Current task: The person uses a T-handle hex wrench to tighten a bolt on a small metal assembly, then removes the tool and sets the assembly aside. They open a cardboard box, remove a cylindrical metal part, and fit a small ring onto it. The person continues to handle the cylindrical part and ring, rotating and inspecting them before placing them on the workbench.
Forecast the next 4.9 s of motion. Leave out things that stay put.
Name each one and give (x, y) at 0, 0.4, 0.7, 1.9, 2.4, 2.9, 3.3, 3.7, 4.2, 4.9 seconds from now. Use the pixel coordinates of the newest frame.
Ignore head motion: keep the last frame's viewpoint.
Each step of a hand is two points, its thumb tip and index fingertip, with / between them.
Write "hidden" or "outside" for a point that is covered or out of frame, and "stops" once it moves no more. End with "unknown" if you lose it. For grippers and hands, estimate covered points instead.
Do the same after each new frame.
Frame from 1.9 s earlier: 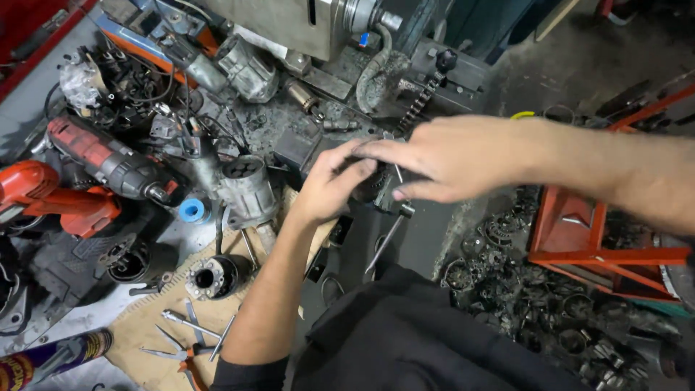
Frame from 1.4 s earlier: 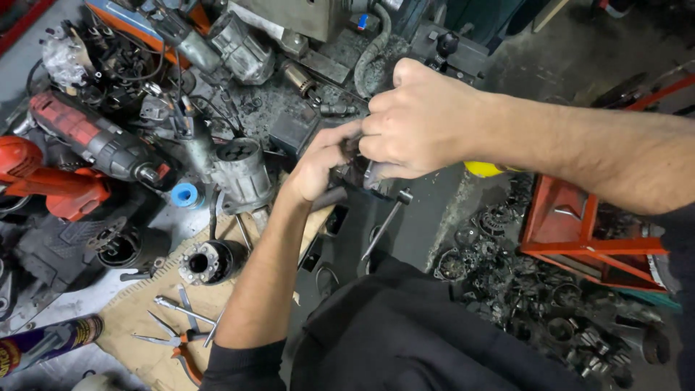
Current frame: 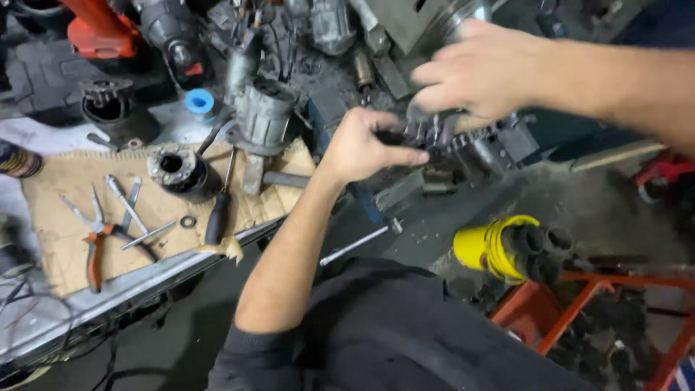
small metal bearing puller: (426, 133) (427, 135) (419, 144) (393, 149) (421, 144) (418, 138) (413, 141) (382, 145) (417, 157) (423, 148)
left hand: (418, 159)/(409, 141) (417, 152)/(411, 144) (417, 156)/(403, 151) (405, 175)/(416, 147) (405, 155)/(405, 156) (414, 154)/(406, 151) (412, 158)/(413, 146) (399, 165)/(405, 149) (392, 155)/(407, 153) (419, 172)/(413, 153)
right hand: (460, 121)/(437, 100) (450, 136)/(464, 118) (438, 131)/(467, 127) (373, 125)/(433, 133) (460, 131)/(408, 102) (430, 127)/(469, 169) (480, 170)/(434, 143) (383, 161)/(407, 120) (453, 166)/(420, 119) (439, 192)/(453, 194)

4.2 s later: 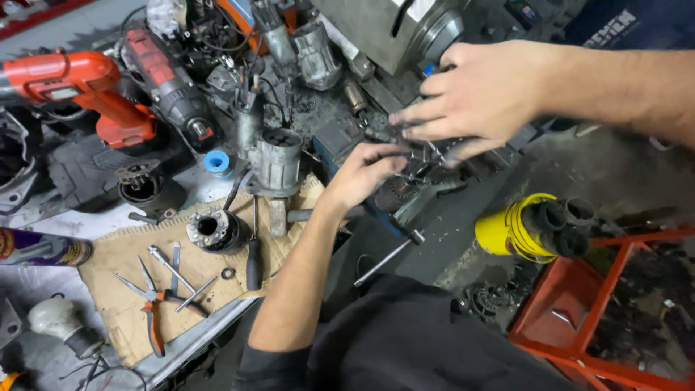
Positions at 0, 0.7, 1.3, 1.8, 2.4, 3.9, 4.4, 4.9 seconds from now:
small metal bearing puller: (421, 161) (424, 152) (407, 151) (416, 153) (425, 157) (336, 203) (318, 262) (342, 257)
left hand: (397, 165)/(410, 159) (427, 174)/(416, 158) (419, 176)/(411, 159) (415, 175)/(414, 156) (420, 173)/(415, 152) (334, 205)/(337, 189) (317, 260)/(322, 254) (337, 255)/(340, 245)
right hand: (457, 160)/(415, 127) (451, 187)/(465, 186) (459, 181)/(446, 155) (399, 108)/(422, 107) (468, 168)/(476, 164) (425, 277)/(426, 261) (411, 192)/(411, 161) (428, 177)/(411, 162)

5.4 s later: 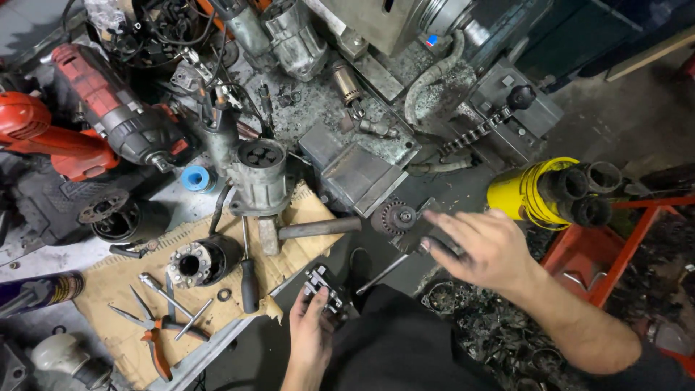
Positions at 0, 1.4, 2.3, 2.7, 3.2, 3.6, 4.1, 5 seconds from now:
small metal bearing puller: (328, 291) (232, 367) outside outside outside (102, 379) (152, 364) (130, 366)
T-handle socket wrench: (170, 300) (170, 300) (165, 379) (169, 387) (203, 382) outside outside (212, 348)
left hand: (322, 291)/(324, 280) outside/(231, 353) outside/(84, 375) outside outside (101, 374)/(115, 368) (134, 352)/(159, 349) (133, 383)/(123, 363)
right hand: (428, 238)/(429, 212) (258, 350)/(240, 334) (147, 388)/outside outside (195, 388)/outside outside outside/(93, 379) (216, 352)/(204, 354)

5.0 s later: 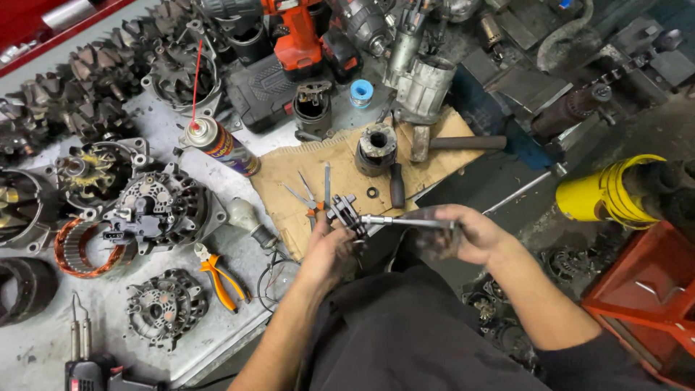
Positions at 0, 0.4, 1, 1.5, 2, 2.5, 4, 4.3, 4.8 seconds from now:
small metal bearing puller: (347, 218) (318, 206) (303, 209) (313, 216) (309, 213) (294, 202) (319, 190) stops
T-handle socket wrench: (408, 222) (398, 210) (356, 201) (370, 222) (364, 215) (334, 192) hidden hidden hidden
left hand: (351, 232)/(339, 216) (334, 227)/(319, 204) (309, 225)/(300, 206) (317, 239)/(320, 201) (314, 229)/(310, 204) (297, 203)/(291, 198) (332, 196)/(323, 185) stops
right hand: (436, 212)/(419, 216) (411, 226)/(402, 210) (373, 207)/(365, 201) (389, 214)/(388, 216) (387, 220)/(376, 219) (349, 232)/(341, 201) (342, 202)/(341, 199) (344, 200)/(344, 197) (346, 206)/(346, 204)

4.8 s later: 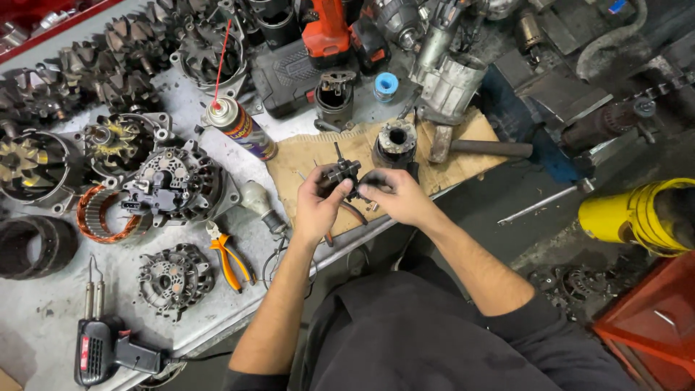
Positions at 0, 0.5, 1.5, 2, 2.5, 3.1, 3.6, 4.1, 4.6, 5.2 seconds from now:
small metal bearing puller: (341, 177) (331, 177) (314, 171) (323, 191) (323, 198) stops
left hand: (351, 183)/(343, 168) (349, 183)/(341, 170) (345, 187)/(340, 175) (352, 195)/(346, 179) (353, 195)/(346, 178) (357, 199)/(348, 180) (353, 196)/(346, 180) (345, 189)/(342, 180) stops
right hand: (363, 194)/(363, 192) (360, 203)/(365, 185) (367, 202)/(368, 199) (365, 189)/(370, 201) (374, 185)/(367, 192) (363, 197)/(361, 182) (365, 195)/(361, 185) (368, 193)/(362, 188) (367, 190)/(363, 184) (368, 184)/(366, 186)

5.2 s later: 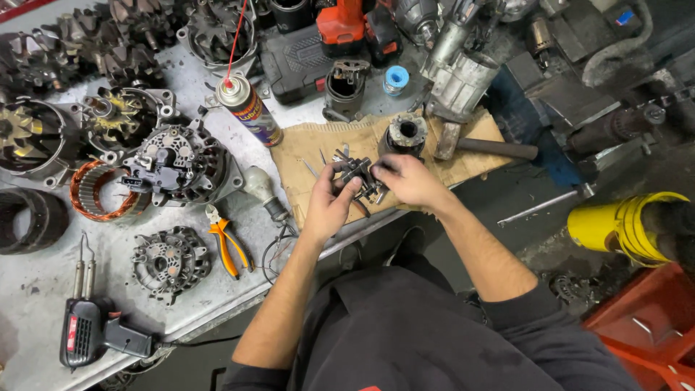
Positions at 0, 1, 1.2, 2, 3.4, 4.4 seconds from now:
small metal bearing puller: (355, 176) (342, 172) (336, 171) (306, 142) (303, 104) (303, 104)
left hand: (355, 181)/(350, 167) (351, 176)/(334, 167) (346, 172)/(328, 163) (315, 142)/(299, 138) (325, 234)/(304, 220) (240, 331)/(227, 314)
right hand: (377, 173)/(375, 175) (363, 181)/(371, 169) (373, 182)/(378, 168) (380, 180)/(381, 171) outside (383, 239)/(372, 243)

